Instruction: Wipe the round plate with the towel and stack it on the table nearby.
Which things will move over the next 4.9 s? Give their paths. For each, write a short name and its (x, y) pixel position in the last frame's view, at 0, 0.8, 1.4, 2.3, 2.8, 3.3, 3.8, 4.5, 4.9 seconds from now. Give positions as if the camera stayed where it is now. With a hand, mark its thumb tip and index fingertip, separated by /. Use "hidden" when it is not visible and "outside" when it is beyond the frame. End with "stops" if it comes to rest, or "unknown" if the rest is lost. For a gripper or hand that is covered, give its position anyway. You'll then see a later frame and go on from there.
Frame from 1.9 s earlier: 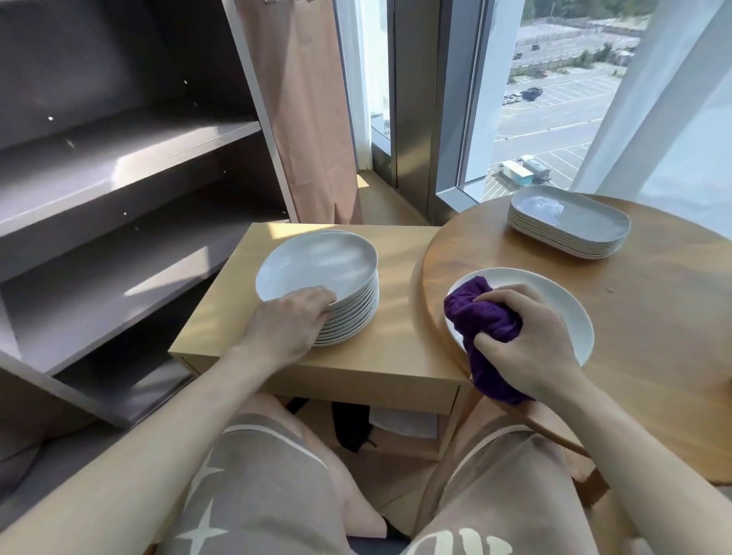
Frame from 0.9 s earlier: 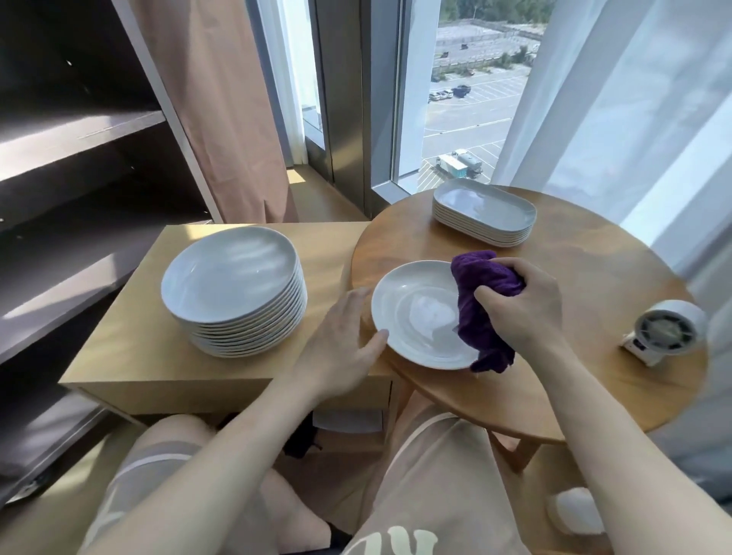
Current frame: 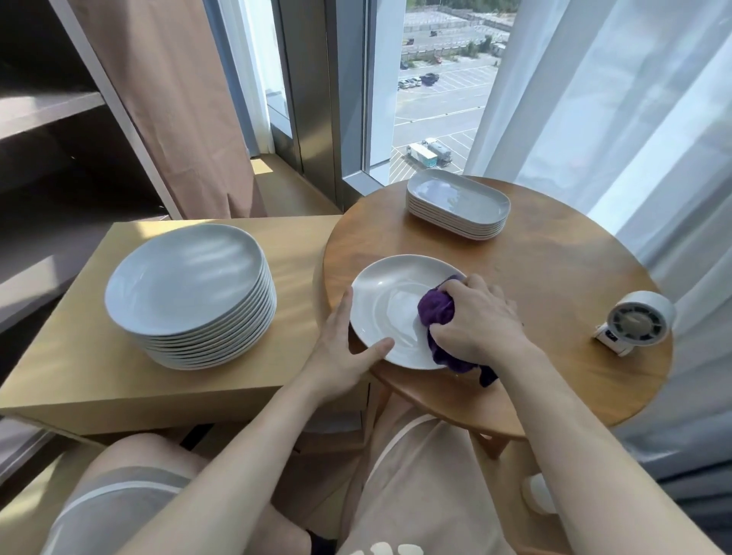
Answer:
purple towel: (448, 326) (388, 289) (442, 326) (382, 310) (428, 303) (453, 336) (401, 340) (413, 292) (432, 311)
left hand: (393, 340)/(350, 285) (394, 345)/(353, 282) (393, 345)/(353, 285) (402, 365)/(345, 282) stops
right hand: (431, 324)/(436, 295) (380, 293)/(388, 275) (428, 312)/(438, 295) (363, 301)/(372, 281) (415, 285)/(427, 272) (448, 324)/(429, 304) (389, 336)/(371, 317) (405, 284)/(412, 271) (431, 301)/(431, 286)

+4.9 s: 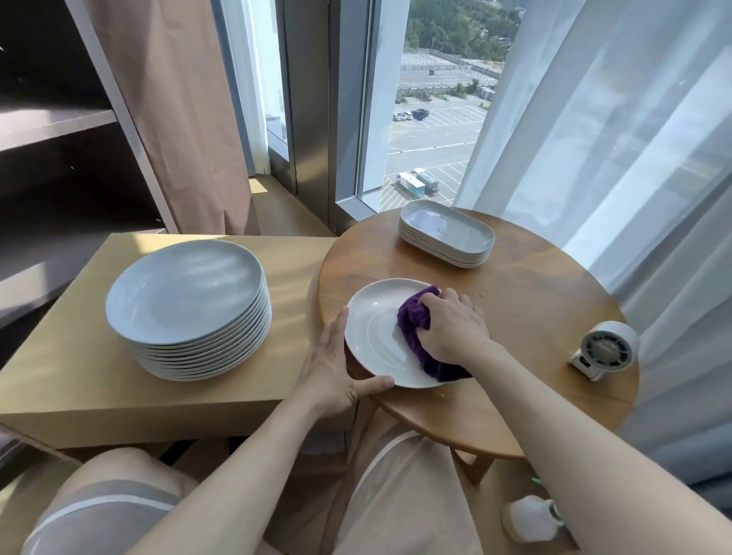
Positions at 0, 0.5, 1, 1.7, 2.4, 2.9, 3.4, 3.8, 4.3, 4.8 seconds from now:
purple towel: (421, 332) (374, 342) (413, 320) (387, 357) (433, 334) (458, 316) (477, 301) (460, 324) (415, 390) (374, 373)
round white plate: (403, 333) (405, 330) (403, 334) (407, 332) (405, 336) (405, 335) (402, 307) (360, 275) (334, 280) (326, 274)
left hand: (393, 381)/(345, 305) (392, 382)/(342, 304) (393, 382)/(345, 305) (391, 384)/(343, 303) (391, 392)/(351, 304) (383, 374)/(390, 374) (381, 322)/(379, 326) (337, 262)/(345, 271) (296, 267)/(307, 272) (291, 260)/(296, 262)
right hand: (421, 323)/(421, 309) (372, 342)/(364, 322) (408, 309)/(413, 300) (385, 358)/(366, 341) (423, 320)/(426, 311) (451, 300)/(457, 286) (477, 280)/(485, 275) (454, 304)/(459, 293) (418, 382)/(406, 347) (367, 373)/(354, 346)

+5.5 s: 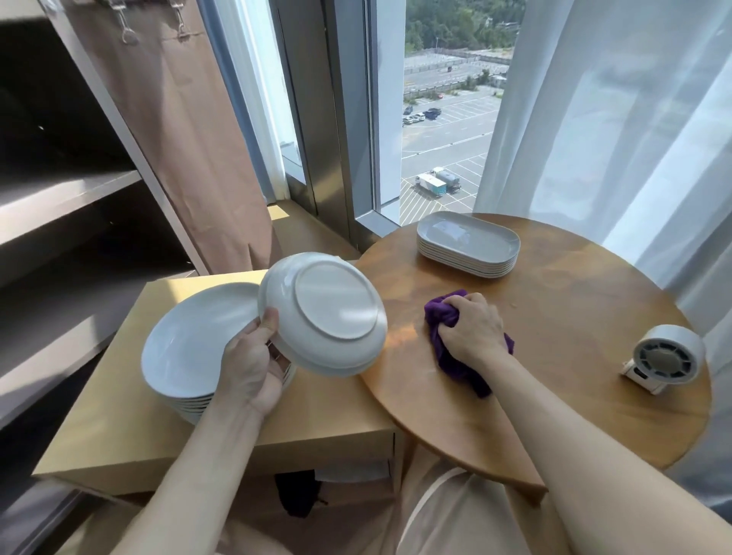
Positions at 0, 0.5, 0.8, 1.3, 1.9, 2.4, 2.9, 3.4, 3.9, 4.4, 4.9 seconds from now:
purple towel: (451, 341) (381, 375) (427, 411) (488, 370) (458, 378) (389, 374) (409, 384) (410, 344) (392, 385) (393, 393) (385, 350)
round white plate: (324, 314) (314, 281) (347, 300) (397, 343) (410, 354) (415, 349) (418, 353) (412, 358) (422, 358) (420, 357) (417, 367)
left hand: (277, 305)/(287, 303) (266, 276)/(276, 271) (303, 293)/(309, 290) (352, 337)/(359, 333) (366, 354)/(380, 352) (377, 354)/(392, 348) (372, 349)/(386, 359) (360, 352)/(378, 357) (382, 362)/(385, 365) (359, 353)/(381, 357) (379, 365)/(390, 354)
right hand: (443, 323)/(439, 310) (375, 377)/(359, 354) (424, 414)/(410, 395) (481, 355)/(477, 332) (452, 377)/(443, 351) (377, 374)/(367, 342) (403, 382)/(390, 353) (401, 326)/(396, 317) (380, 390)/(364, 369) (370, 375)/(359, 359) (359, 336)/(360, 327)

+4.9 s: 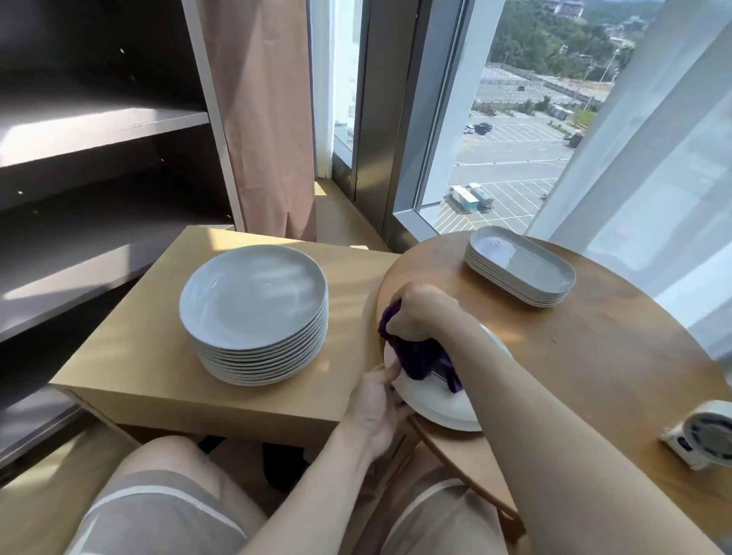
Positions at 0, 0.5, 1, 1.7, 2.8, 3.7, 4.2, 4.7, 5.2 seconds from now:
purple towel: (416, 349) (451, 321) (514, 361) (441, 447) (440, 365) (513, 404) (485, 453) (484, 421) (471, 406)
round white plate: (448, 374) (451, 372) (450, 370) (445, 364) (438, 362) (439, 358) (437, 356) (430, 354) (413, 310)
left hand: (410, 363)/(421, 355) (411, 375)/(417, 365) (411, 375)/(415, 363) (408, 370)/(415, 359) (409, 372)/(410, 363) (408, 371)/(410, 358) (405, 369)/(406, 358) (406, 370)/(403, 356) (392, 322)/(393, 306)
right hand: (394, 328)/(394, 319) (422, 291)/(439, 293) (514, 327)/(512, 335) (432, 410)/(456, 391) (426, 335)/(424, 324) (514, 365)/(523, 370) (463, 401)/(487, 380) (471, 370)/(490, 358) (456, 361)/(478, 347)

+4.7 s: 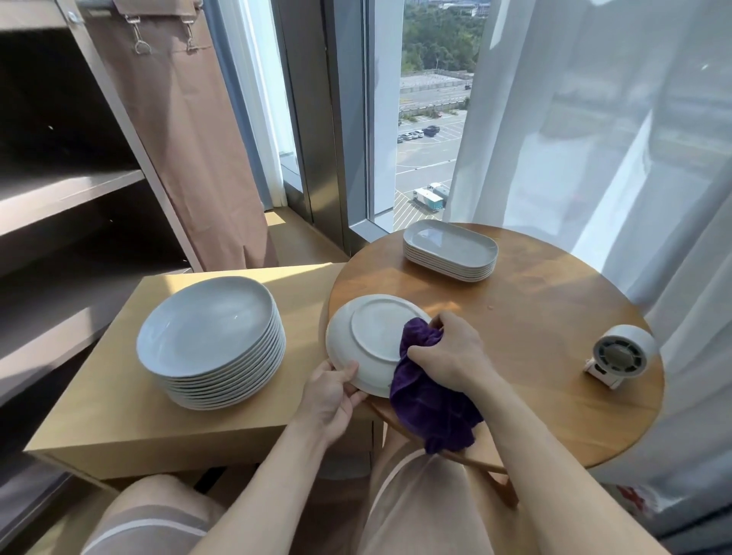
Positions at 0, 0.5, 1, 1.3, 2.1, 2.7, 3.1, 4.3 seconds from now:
purple towel: (430, 391) (417, 381) (399, 389) (397, 392) (359, 374) (378, 369) (374, 376) (387, 375)
round white plate: (382, 346) (350, 308) (315, 301) (255, 301) (203, 322) (206, 317) (207, 316) (193, 260)
stack of round white plates: (213, 342) (213, 342) (213, 342) (213, 342) (213, 342) (217, 346) (216, 343) (202, 283)
left hand: (359, 364)/(357, 352) (330, 322)/(327, 308) (270, 360)/(289, 343) (191, 370)/(232, 342) (177, 373)/(205, 357) (241, 409)/(231, 333) (233, 406)/(236, 340) (203, 324)/(200, 286)
right hand: (410, 349)/(427, 336) (397, 345)/(415, 328) (372, 368)/(381, 341) (381, 382)/(380, 342) (351, 378)/(343, 334) (369, 370)/(365, 327) (366, 377)/(358, 337) (379, 374)/(371, 334)

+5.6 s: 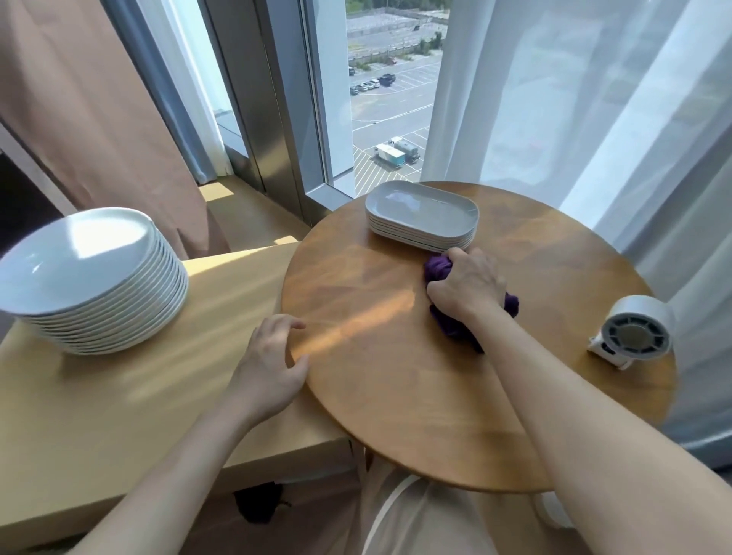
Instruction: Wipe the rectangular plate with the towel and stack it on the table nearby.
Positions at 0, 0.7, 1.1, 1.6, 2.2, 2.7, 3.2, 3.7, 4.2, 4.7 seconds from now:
purple towel: (455, 303) (396, 336) (501, 301) (496, 290) (495, 291) (481, 316) (472, 357) (472, 373) (505, 345) (437, 340)
stack of rectangular white plates: (422, 215) (422, 215) (422, 215) (423, 214) (411, 233) (390, 307) (388, 318) (383, 325) (384, 332) (377, 332)
left hand: (305, 353)/(304, 327) (310, 353)/(301, 311) (316, 348)/(315, 320) (411, 213)/(394, 227) (393, 244)/(370, 237) (351, 306)/(353, 295) (360, 333)/(324, 314) (345, 371)/(357, 329) (310, 361)/(348, 309) (388, 390)/(316, 312)
right hand: (439, 286)/(443, 270) (377, 337)/(374, 309) (486, 277)/(495, 266) (474, 278)/(492, 268) (474, 279)/(490, 266) (459, 305)/(469, 288) (443, 343)/(447, 323) (447, 356)/(445, 331) (492, 323)/(496, 300) (402, 317)/(411, 302)

